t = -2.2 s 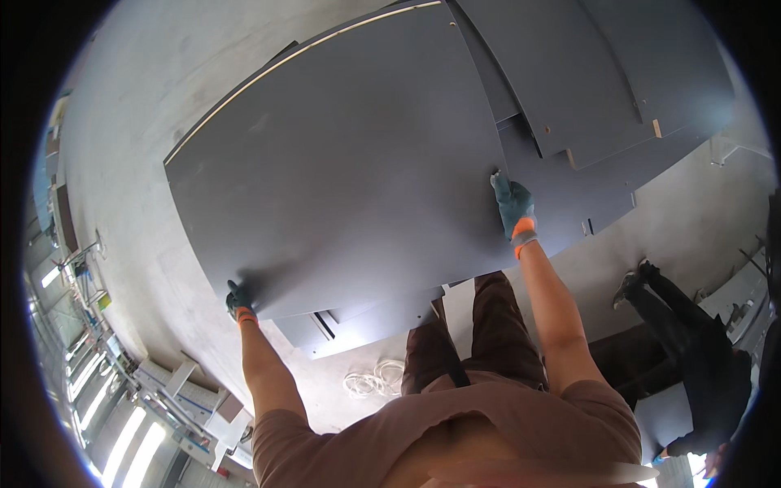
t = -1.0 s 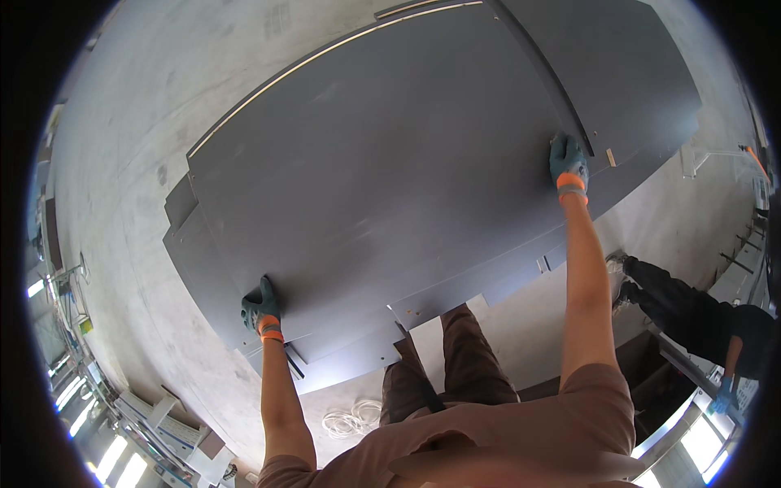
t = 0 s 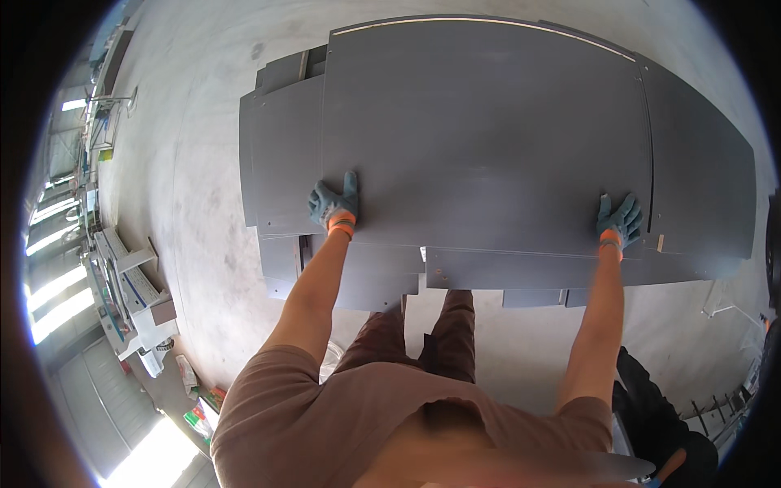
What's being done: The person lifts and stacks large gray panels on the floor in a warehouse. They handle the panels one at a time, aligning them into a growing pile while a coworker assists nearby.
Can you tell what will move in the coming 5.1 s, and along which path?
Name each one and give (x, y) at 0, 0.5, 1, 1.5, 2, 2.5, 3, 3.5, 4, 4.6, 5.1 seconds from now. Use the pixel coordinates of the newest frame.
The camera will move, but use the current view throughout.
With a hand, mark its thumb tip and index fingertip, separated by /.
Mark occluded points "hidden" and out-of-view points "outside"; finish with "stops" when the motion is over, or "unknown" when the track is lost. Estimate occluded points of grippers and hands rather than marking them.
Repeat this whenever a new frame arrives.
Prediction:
left hand: (352, 177)/(320, 184) (364, 171)/(336, 182) (403, 252)/(377, 227) (432, 365)/(421, 359) (424, 460)/(421, 456) outside/(365, 486) (366, 487)/(372, 479) (407, 487)/(400, 482) outside outside (581, 412)/(576, 404)
right hand: (601, 198)/(632, 194) (467, 333)/(484, 332) (407, 392)/(409, 389) (407, 443)/(409, 436) outside (288, 478)/(281, 476) (285, 473)/(281, 471) outside outside outside (579, 484)/(580, 481)

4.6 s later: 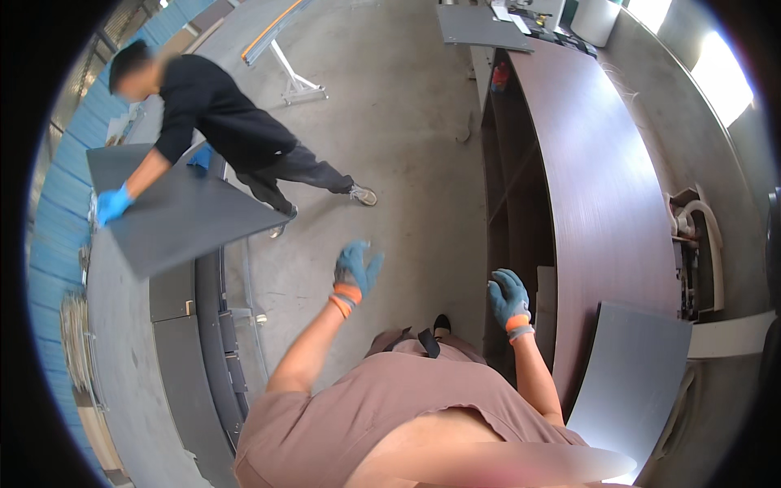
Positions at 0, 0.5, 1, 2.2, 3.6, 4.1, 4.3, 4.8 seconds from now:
squarish gray panel with a white label: (482, 27) (482, 27) (482, 27) (441, 59) (181, 400) (173, 439) (175, 447) (204, 460)
left hand: (377, 257)/(365, 249) (338, 263)/(335, 273) (358, 157)/(356, 165) (420, 65)/(423, 68) (236, 418)/(232, 412) (225, 464)/(222, 459) (221, 469)/(219, 464) (236, 470)/(243, 467)
right hand: (492, 285)/(497, 276) (451, 160)/(453, 159) (483, 66)/(479, 68) (490, 90)/(484, 91) (228, 338)/(226, 343) (205, 377)/(202, 378) (213, 393)/(209, 393) (239, 419)/(247, 419)

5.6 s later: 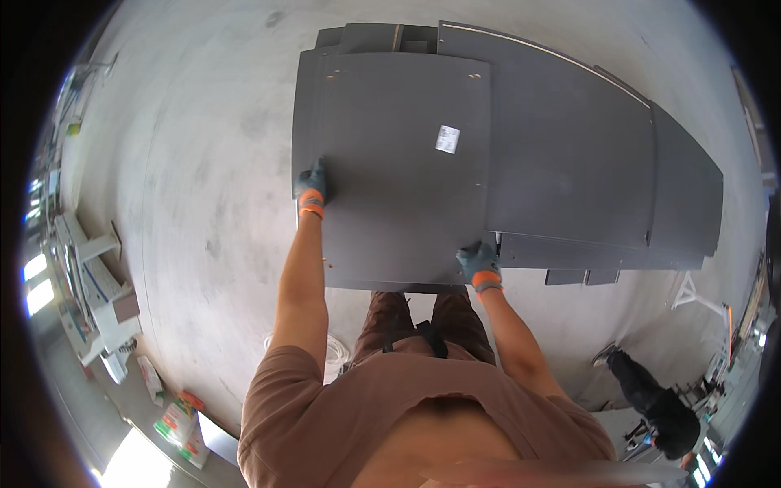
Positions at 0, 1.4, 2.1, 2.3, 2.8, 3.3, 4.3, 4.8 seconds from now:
squarish gray panel with a white label: (403, 165) (353, 134) (361, 90) stops
left hand: (324, 160)/(315, 175) (308, 139)/(282, 132) (508, 272)/(511, 244) (523, 308)/(532, 287) (494, 337)/(501, 319) (453, 391)/(456, 379) (386, 349)/(377, 342) (398, 370)/(391, 366)
right hand: (460, 248)/(473, 248) (413, 272)/(415, 266) (490, 383)/(490, 381) (471, 405)/(468, 402) (413, 428)/(407, 424) outside outside outside

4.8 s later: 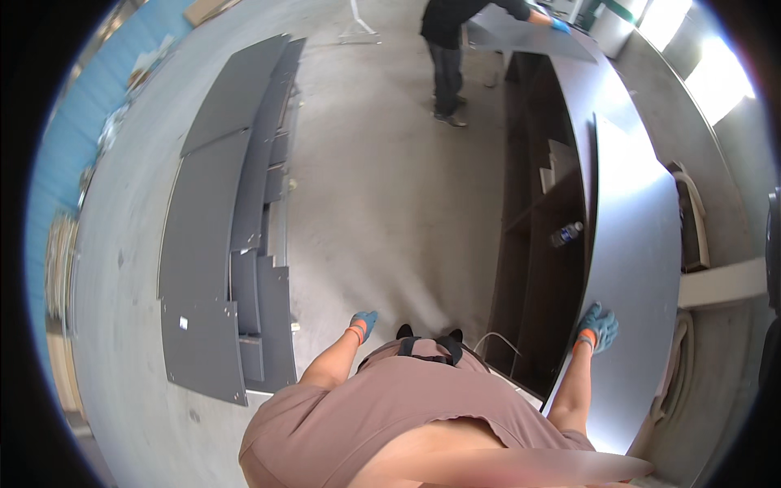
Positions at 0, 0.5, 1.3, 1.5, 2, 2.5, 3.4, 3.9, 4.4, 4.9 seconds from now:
long plain gray panel: (635, 268) (635, 268) (635, 268) (629, 309) (643, 344) (637, 342) (602, 306) (520, 277) (499, 295) (497, 322)
left hand: (376, 312)/(373, 320) (377, 305)/(374, 312) (499, 290)/(488, 290) (534, 287)/(522, 295) (582, 297)/(562, 293) (581, 287)/(558, 284) (544, 260)/(519, 265) (463, 235)/(450, 248) (430, 250)/(434, 261) (425, 280)/(429, 288)
right hand: (598, 307)/(613, 314) (594, 305)/(609, 312) (609, 342)/(617, 342) (621, 399)/(623, 405) (607, 462)/(609, 469) (618, 452)/(604, 463) (636, 455)/(623, 470) (651, 437)/(636, 456) (670, 413)/(669, 418) (672, 394)/(671, 403)

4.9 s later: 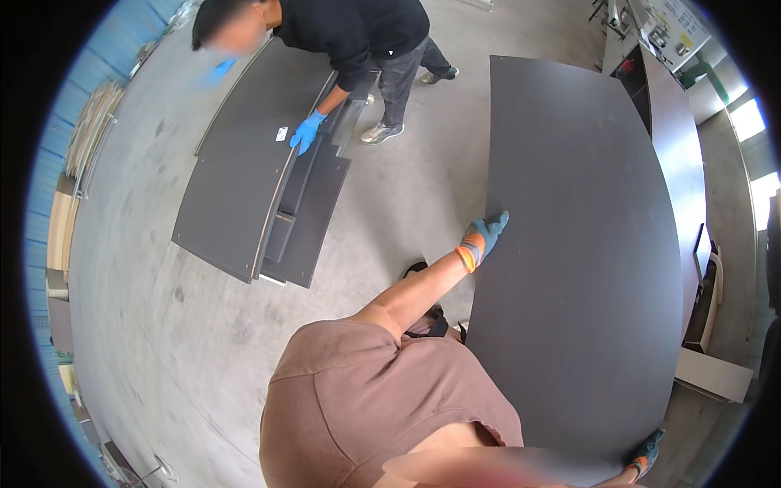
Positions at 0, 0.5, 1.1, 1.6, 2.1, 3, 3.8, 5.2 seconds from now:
long plain gray panel: (576, 268) (576, 278) (571, 293) (528, 219) (449, 132) (372, 51) outside (344, 21)
left hand: (506, 214)/(501, 226) (505, 218)/(498, 228) (483, 215)/(480, 230) (385, 163)/(399, 175) (287, 146)/(306, 149) (312, 125)/(321, 126) (361, 55)/(369, 55) (371, 28)/(379, 36)
right hand: (661, 428)/(653, 440) (660, 432)/(651, 441) (670, 428)/(659, 439) (697, 335)/(688, 353) (610, 67)/(627, 99) outside outside outside

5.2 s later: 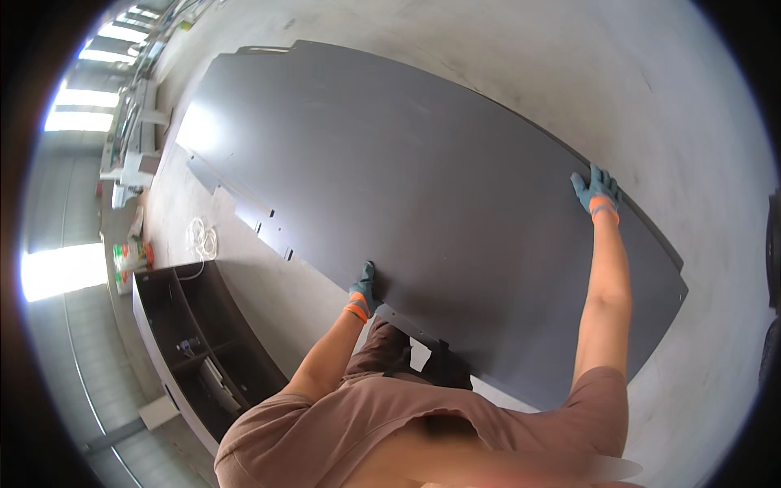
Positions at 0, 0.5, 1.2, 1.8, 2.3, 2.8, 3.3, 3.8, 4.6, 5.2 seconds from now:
long plain gray panel: (445, 213) (431, 210) (593, 383) stops
left hand: (367, 260)/(375, 270) (366, 273)/(382, 282) (408, 262)/(401, 276) (439, 326)/(425, 316) (450, 385)/(444, 375) (437, 440)/(432, 435) (396, 472)/(394, 469) outside outside outside
right hand: (577, 179)/(596, 167) (555, 176)/(576, 164) (404, 379)/(406, 377) (342, 394)/(342, 388) (349, 411)/(349, 403) (336, 423)/(336, 418) outside outside outside outside

